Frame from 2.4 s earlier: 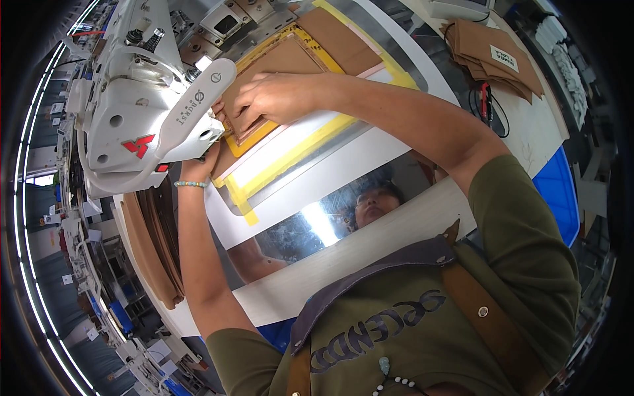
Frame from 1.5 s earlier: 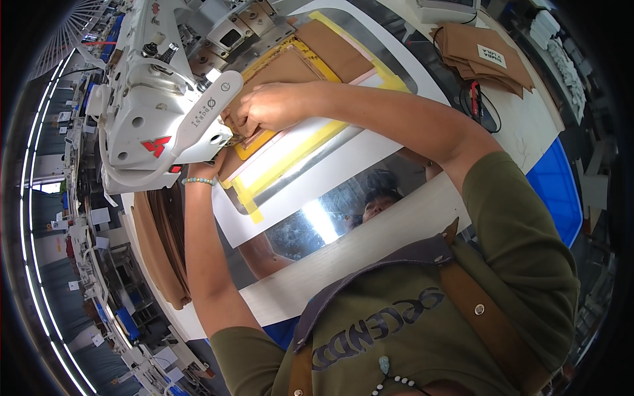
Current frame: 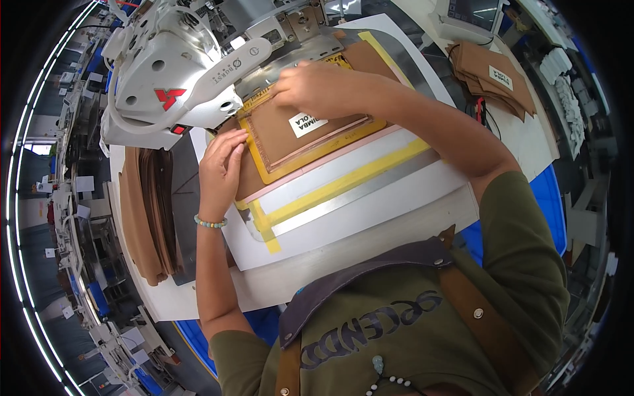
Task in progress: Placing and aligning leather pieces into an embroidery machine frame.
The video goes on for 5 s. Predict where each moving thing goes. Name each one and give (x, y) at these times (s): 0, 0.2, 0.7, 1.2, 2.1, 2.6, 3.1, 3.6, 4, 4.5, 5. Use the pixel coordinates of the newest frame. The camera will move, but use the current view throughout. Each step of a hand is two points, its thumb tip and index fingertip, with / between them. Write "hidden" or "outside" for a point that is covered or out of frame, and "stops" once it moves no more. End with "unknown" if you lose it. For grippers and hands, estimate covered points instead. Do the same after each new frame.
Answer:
brown leather panel with label: (302, 119) (308, 112) (306, 112) (303, 116) (274, 126) (252, 144) (237, 154) (233, 155) (231, 154) (229, 156) (228, 151)
yellow template frame: (309, 121) (311, 118) (311, 118) (308, 121) (279, 128) (259, 143) (240, 156) (234, 157) (237, 157) (233, 158) (234, 152)
left hand: (241, 147)/(247, 136) (264, 148)/(268, 131) (275, 145)/(276, 120) (278, 144)/(277, 118) (289, 141)/(290, 119) (277, 141)/(279, 120) (262, 144)/(260, 125) (245, 173)/(246, 152) (266, 188)/(269, 161) (266, 194)/(269, 160) (265, 189)/(268, 155)
right hand: (302, 103)/(290, 103) (357, 91)/(340, 83) (354, 96)/(338, 85) (355, 93)/(343, 86) (324, 107)/(314, 101) (307, 114)/(294, 108) (318, 90)/(308, 86) (302, 103)/(284, 101) (283, 139)/(259, 135) (294, 165)/(277, 166) (312, 109)/(288, 108)

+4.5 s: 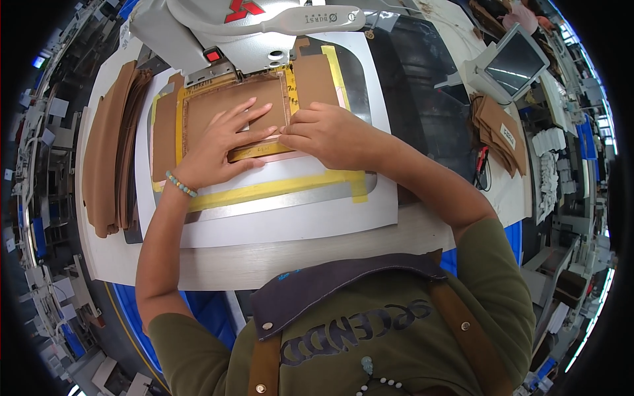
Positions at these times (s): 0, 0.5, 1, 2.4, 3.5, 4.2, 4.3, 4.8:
brown leather panel with label: (236, 113) (238, 107) (236, 92) (235, 87) (284, 66) (102, 208) (109, 256) (155, 314)
yellow template frame: (238, 117) (240, 111) (238, 94) (235, 86) (326, 63) stops
left hand: (260, 166)/(276, 132) (261, 161)/(276, 126) (262, 135)/(270, 104) (161, 119)/(160, 101) (188, 94)/(191, 83) (69, 251)/(44, 238) (91, 309)/(68, 302) (185, 360)/(178, 368)
right hand: (302, 144)/(284, 140) (340, 97)/(318, 87) (342, 91)/(328, 84) (296, 141)/(279, 133) (329, 121)/(327, 118) (333, 109)/(332, 102) stops

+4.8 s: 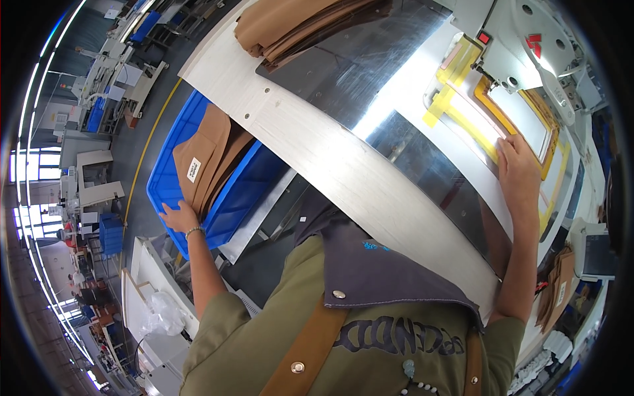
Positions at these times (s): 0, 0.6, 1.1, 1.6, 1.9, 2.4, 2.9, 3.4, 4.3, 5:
thin white backing sheet: hidden hidden (496, 144) (490, 142) (488, 136) (490, 135) (508, 136) (508, 113) (516, 119) (515, 115)
left hand: (180, 204)/(166, 203) (215, 135)/(218, 128) (477, 138)/(487, 124) (476, 135)/(467, 133) (478, 128)/(474, 128) (478, 129)/(472, 128) (475, 132)/(472, 126) (450, 103)/(462, 90) (456, 115)/(467, 89) (457, 112)/(469, 86)
right hand: (502, 149)/(505, 144) (500, 158)/(499, 159) (495, 154)/(494, 144) (492, 140)/(494, 135) (490, 137)/(490, 138) (491, 136)/(491, 133) (509, 130)/(508, 124) (522, 122)/(519, 120) (535, 145)/(535, 144) (535, 158)/(532, 155)

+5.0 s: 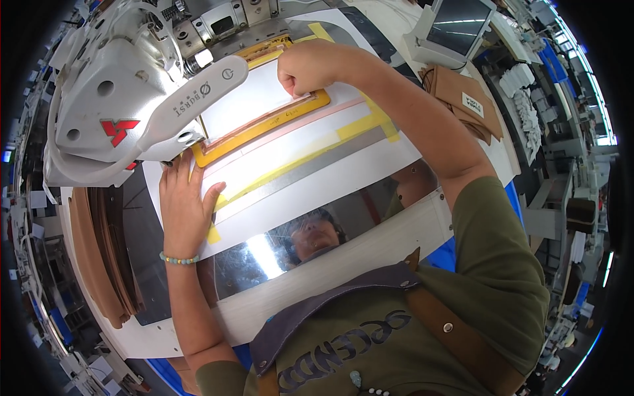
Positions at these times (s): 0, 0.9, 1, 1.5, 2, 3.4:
thin white backing sheet: (248, 101) (257, 92) (260, 90) (253, 101) (245, 101) (228, 111)
plain brown leather panel: (91, 255) (91, 255) (91, 255) (83, 263) (86, 254) (117, 243)
left hand: (219, 183)/(199, 152) (221, 180)/(202, 149) (222, 178)/(203, 148) (87, 214)/(78, 206) (95, 223)/(90, 217) (166, 254)/(166, 230)
right hand: (303, 93)/(299, 94) (221, 122)/(215, 131) (220, 123)/(212, 131) (314, 66)/(299, 71) (305, 84)/(294, 88) (269, 143)/(251, 148)

